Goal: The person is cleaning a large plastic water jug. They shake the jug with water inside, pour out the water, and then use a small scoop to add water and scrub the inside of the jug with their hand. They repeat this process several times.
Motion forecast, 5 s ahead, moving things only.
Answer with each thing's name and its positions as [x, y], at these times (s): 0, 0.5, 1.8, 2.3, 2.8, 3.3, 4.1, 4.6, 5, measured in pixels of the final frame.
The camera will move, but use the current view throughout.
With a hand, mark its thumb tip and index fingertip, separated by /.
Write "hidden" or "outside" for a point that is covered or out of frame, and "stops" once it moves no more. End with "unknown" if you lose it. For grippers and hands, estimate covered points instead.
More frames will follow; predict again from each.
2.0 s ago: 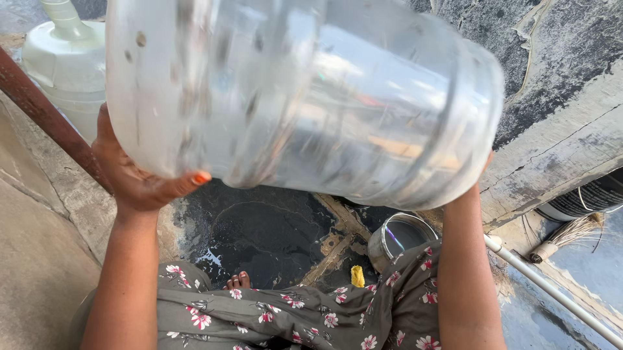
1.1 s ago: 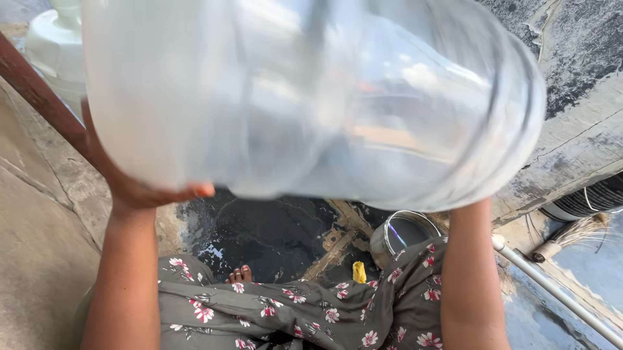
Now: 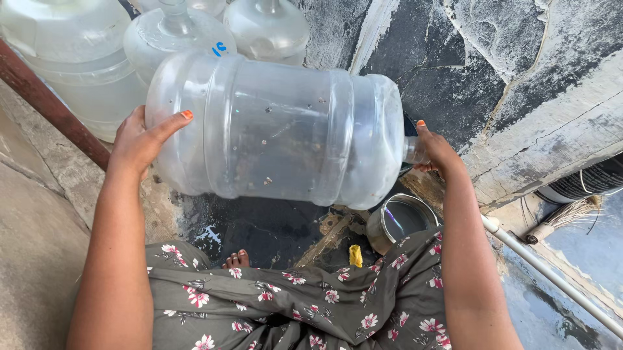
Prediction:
large clear plastic water jug: [279, 131] [280, 100] [273, 96] [309, 65] [288, 126] [296, 68] [290, 93] [288, 82] [290, 149]
left hand: [187, 117]/[167, 109] [168, 113]/[150, 83] [166, 115]/[140, 82] [160, 143]/[132, 55] [195, 117]/[158, 88] [159, 122]/[102, 38] [179, 120]/[166, 83] [176, 113]/[141, 65] [196, 128]/[176, 110]
right hand: [421, 123]/[413, 148] [444, 118]/[436, 124] [437, 115]/[416, 121] [495, 110]/[474, 96] [439, 118]/[417, 134] [494, 112]/[477, 98] [461, 106]/[454, 106] [479, 101]/[453, 94] [433, 121]/[427, 149]

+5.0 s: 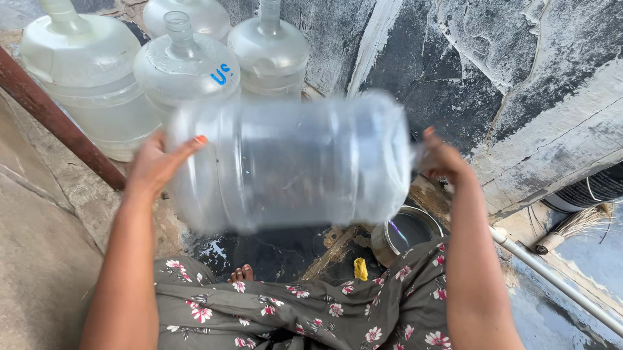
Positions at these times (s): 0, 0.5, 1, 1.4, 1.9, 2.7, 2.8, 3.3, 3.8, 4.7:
large clear plastic water jug: [290, 162] [327, 95] [308, 167] [315, 94] [289, 184] [298, 142] [291, 177] [332, 75] [290, 185] [289, 175]
left hand: [200, 144]/[181, 127] [215, 159]/[174, 90] [213, 147]/[205, 136] [212, 158]/[156, 80] [214, 141]/[210, 138] [215, 120]/[193, 105] [215, 137]/[197, 130] [193, 128]/[163, 58] [212, 144]/[202, 138] [206, 135]/[185, 134]
right hand: [428, 133]/[424, 160] [509, 109]/[470, 110] [454, 125]/[432, 137] [496, 131]/[478, 111] [413, 146]/[405, 176] [433, 121]/[409, 140] [417, 135]/[398, 167] [502, 118]/[483, 102] [418, 143]/[404, 167] [425, 136]/[411, 163]

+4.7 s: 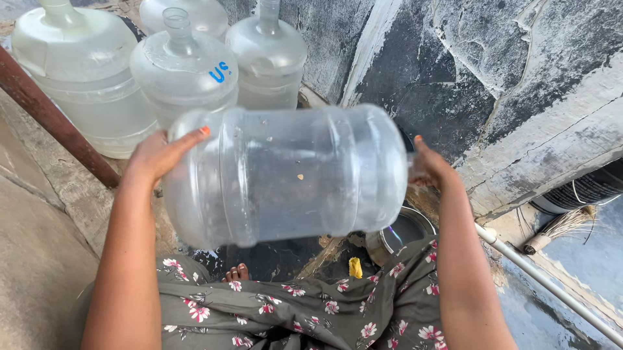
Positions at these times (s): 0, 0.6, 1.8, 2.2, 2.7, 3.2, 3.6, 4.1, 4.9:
large clear plastic water jug: [287, 175] [289, 90] [316, 90] [290, 167] [308, 96] [292, 189] [322, 100] [285, 187] [297, 96]
left hand: [204, 133]/[183, 133] [198, 145]/[131, 60] [211, 152]/[158, 67] [208, 134]/[187, 133] [189, 159]/[99, 50] [218, 148]/[202, 140] [221, 145]/[171, 70] [210, 148]/[182, 145] [205, 132]/[168, 78]
right hand: [422, 137]/[407, 164] [460, 109]/[438, 102] [472, 110]/[441, 106] [422, 134]/[413, 155] [470, 112]/[446, 102] [406, 154]/[410, 169] [477, 115]/[457, 106] [409, 146]/[402, 176] [455, 119]/[432, 116]

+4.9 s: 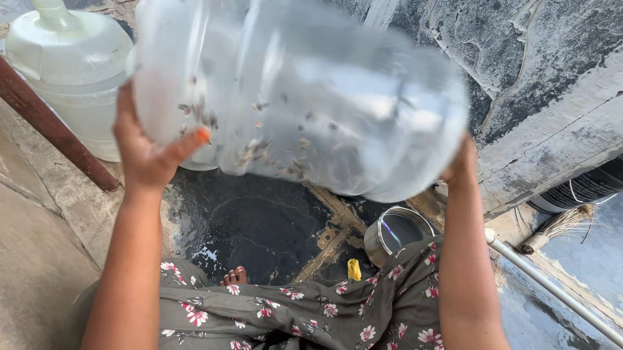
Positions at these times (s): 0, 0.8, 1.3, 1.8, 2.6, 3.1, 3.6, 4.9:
large clear plastic water jug: [297, 97] [300, 93] [291, 189] [418, 98] [328, 87] [377, 108] [459, 133] [475, 146]
left hand: [204, 135]/[167, 81] [207, 160]/[131, 67] [218, 145]/[195, 145] unknown
right hand: [457, 120]/[433, 117] [474, 107]/[431, 103] [411, 166]/[402, 187] [417, 128]/[402, 120] [360, 176]/[351, 166] [381, 185]/[373, 176] unknown

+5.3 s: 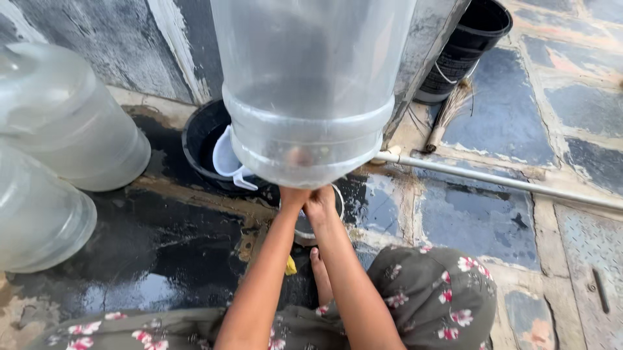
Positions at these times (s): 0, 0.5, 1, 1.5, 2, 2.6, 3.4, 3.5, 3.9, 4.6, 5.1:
large clear plastic water jug: [310, 83] [317, 94] [328, 91] [351, 109] [300, 109] [104, 191] [136, 259] [133, 255] [113, 261] [124, 231] [125, 227]
white plastic scoop mug: [229, 154] [229, 154] [229, 154] [229, 154] [229, 154] [229, 154] [229, 154] [229, 154] [229, 154] [227, 138] [247, 160]
left hand: [314, 160]/[291, 142] [311, 176]/[295, 160] [320, 168]/[301, 150] [309, 176]/[293, 162] [304, 164]/[285, 151] [284, 150]/[262, 129] [81, 220]/[125, 176] [85, 217]/[131, 183] [105, 233]/[119, 228] [140, 212]/[122, 185] [137, 209]/[123, 189]
right hand: [314, 171]/[305, 165] [326, 173]/[315, 166] [329, 171]/[315, 163] [334, 180]/[318, 168] [335, 164]/[314, 157] [359, 151]/[348, 147] [322, 201]/[325, 188] [322, 204]/[323, 190] [276, 185]/[276, 165] [258, 136]/[256, 134] [265, 153]/[268, 148]

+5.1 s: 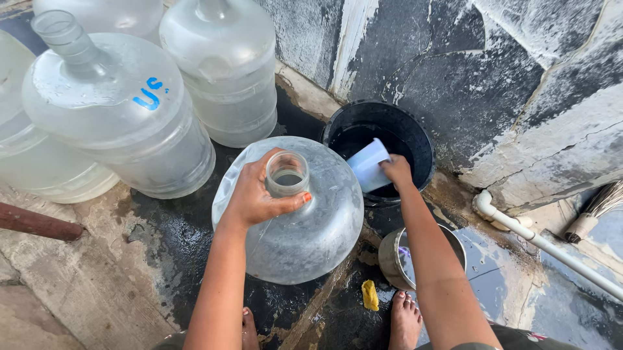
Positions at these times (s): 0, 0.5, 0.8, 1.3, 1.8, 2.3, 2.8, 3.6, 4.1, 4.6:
large clear plastic water jug: [288, 211] [289, 227] [294, 228] [294, 234] [296, 234] [297, 233] [300, 231] [294, 218] [272, 236] [250, 183]
white plastic scoop mug: [370, 166] [406, 138] [403, 141] [363, 147] [376, 128] [382, 118] [365, 118] [381, 166] [369, 214] [369, 214]
left hand: [308, 198]/[299, 172] [313, 195]/[296, 167] [322, 188]/[301, 151] [327, 195]/[306, 151] [329, 196]/[303, 148] [330, 197]/[307, 150] [330, 196]/[304, 150] [269, 210]/[242, 178] [233, 259]/[250, 264] [168, 280]/[186, 244]
right hand: [380, 162]/[383, 158] [409, 148]/[405, 142] [415, 148]/[410, 147] [382, 161]/[393, 164] [385, 152]/[400, 155] [384, 149]/[401, 153] [374, 159]/[391, 162] [386, 191]/[381, 174] [258, 219]/[271, 173] [263, 153]/[284, 75]

